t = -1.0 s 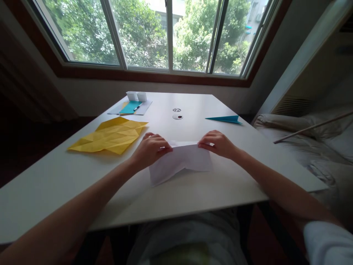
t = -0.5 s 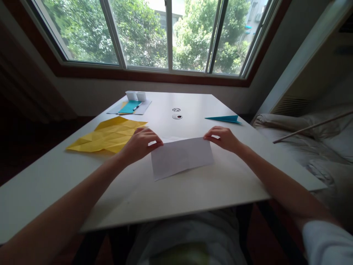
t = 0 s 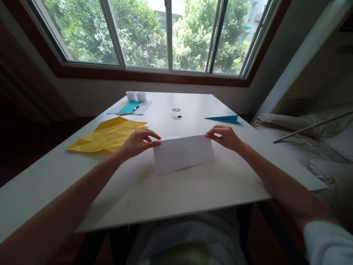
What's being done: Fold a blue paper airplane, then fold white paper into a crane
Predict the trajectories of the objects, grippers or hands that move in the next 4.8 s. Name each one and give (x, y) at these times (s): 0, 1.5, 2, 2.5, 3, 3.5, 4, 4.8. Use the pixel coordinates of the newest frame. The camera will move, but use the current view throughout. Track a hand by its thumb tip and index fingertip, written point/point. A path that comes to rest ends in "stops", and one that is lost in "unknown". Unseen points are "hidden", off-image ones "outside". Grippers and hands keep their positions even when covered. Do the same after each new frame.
white origami paper: (183, 154) (183, 132) (173, 136) (182, 139) (181, 140) (181, 144) (182, 146) (184, 159)
left hand: (161, 143)/(160, 140) (158, 135)/(155, 134) (170, 137)/(174, 137) (170, 141)/(172, 138) (168, 140)/(168, 132) (171, 141)/(170, 130) (172, 139)/(170, 137) (181, 146)/(175, 146)
right hand: (208, 137)/(207, 138) (207, 132)/(207, 132) (203, 133)/(194, 146) (201, 133)/(205, 121) (201, 138)/(197, 127) (200, 138)/(197, 131) (197, 139)/(197, 135) (196, 147)/(192, 147)

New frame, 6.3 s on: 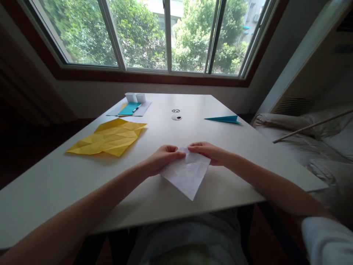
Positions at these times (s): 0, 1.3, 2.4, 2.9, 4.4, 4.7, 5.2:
white origami paper: (186, 171) (176, 148) (184, 149) (185, 148) (183, 151) stops
left hand: (187, 154)/(181, 158) (173, 139)/(170, 134) (178, 148)/(173, 142) (182, 152)/(176, 141) (184, 161)/(185, 158) (184, 164)/(183, 155) (175, 160)/(181, 159)
right hand: (188, 147)/(186, 152) (189, 152)/(187, 151) (193, 143)/(194, 136) (194, 141)/(196, 135) (187, 159)/(187, 158) (191, 154)/(192, 149) (195, 159)/(189, 156)

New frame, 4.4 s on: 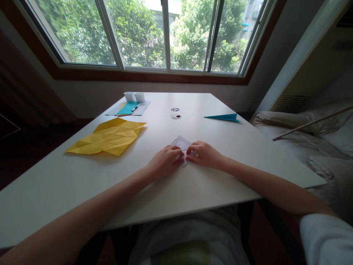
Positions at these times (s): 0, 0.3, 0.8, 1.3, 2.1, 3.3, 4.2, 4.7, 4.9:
white origami paper: (183, 149) (182, 149) (184, 149) (183, 151) (189, 154) (189, 149) (184, 136) (190, 145) (191, 145)
left hand: (184, 159)/(185, 156) (184, 162)/(183, 154) (175, 158)/(181, 157) (171, 157)/(178, 157) (179, 172)/(192, 164) (177, 163)/(186, 156) (175, 143)/(175, 143) (175, 152)/(178, 143) (176, 166)/(180, 160)
right hand: (187, 157)/(187, 156) (191, 152)/(192, 147) (195, 157)/(189, 154) (189, 169)/(184, 149) (190, 170)/(180, 151) (195, 156)/(187, 144) (195, 141)/(197, 122) (199, 140)/(198, 127) (200, 142)/(196, 132)

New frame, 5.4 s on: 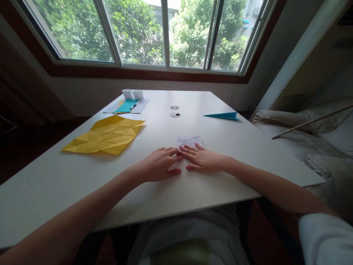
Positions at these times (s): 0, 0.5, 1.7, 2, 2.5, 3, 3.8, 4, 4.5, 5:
white origami paper: (190, 147) (190, 147) (182, 147) (182, 146) (181, 147) (188, 153) (190, 155) (190, 156) (189, 155) (191, 157)
left hand: (179, 171)/(184, 159) (180, 171)/(184, 163) (173, 162)/(171, 162) (170, 158)/(174, 155) (176, 168)/(182, 164) (178, 164)/(183, 161) (186, 176)/(193, 163) (186, 177)/(193, 163) (186, 177)/(193, 162) (188, 178)/(195, 164)
right hand: (186, 168)/(178, 151) (196, 155)/(190, 140) (198, 159)/(188, 141) (195, 164)/(185, 150) (193, 154)/(188, 146) (195, 151)/(189, 146) (195, 146)/(194, 140) (196, 146)/(193, 145) (196, 150)/(191, 151) (190, 147)/(191, 144)

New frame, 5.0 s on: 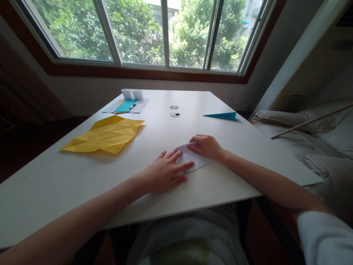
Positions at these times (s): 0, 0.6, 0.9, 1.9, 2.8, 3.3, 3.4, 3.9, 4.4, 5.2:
left hand: (187, 178)/(194, 164) (187, 178)/(194, 163) (186, 179)/(191, 160) (187, 179)/(190, 159) (187, 181)/(190, 160) (187, 181)/(189, 158) (187, 181)/(189, 159) (187, 180)/(189, 158) (187, 177)/(182, 150) (180, 181)/(188, 174)
right hand: (189, 146)/(190, 144) (190, 147)/(188, 148) (193, 150)/(187, 150) (197, 153)/(194, 155) (193, 154)/(185, 150) (205, 151)/(199, 153) (204, 150)/(199, 152) (199, 149)/(197, 150) (194, 149)/(196, 148) (192, 149)/(187, 151)

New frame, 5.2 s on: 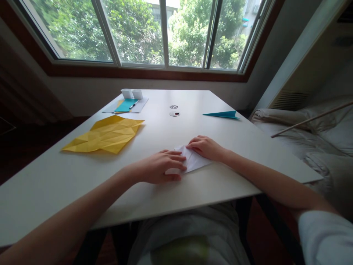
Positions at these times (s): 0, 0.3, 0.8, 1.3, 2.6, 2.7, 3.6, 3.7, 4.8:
white origami paper: (190, 158) (191, 158) (190, 158) (187, 153) (185, 152) (185, 152) (183, 151) (183, 151) (185, 154)
left hand: (179, 179)/(187, 172) (177, 182)/(184, 177) (183, 160)/(189, 156) (181, 161)/(182, 156) (179, 161)/(182, 151) stops
right hand: (192, 147)/(187, 149) (192, 147)/(187, 149) (192, 147)/(187, 149) (202, 147)/(193, 144) (199, 151)/(191, 153) (199, 151)/(190, 154) (187, 166)/(182, 167) (187, 166)/(182, 167) (191, 149)/(189, 146)

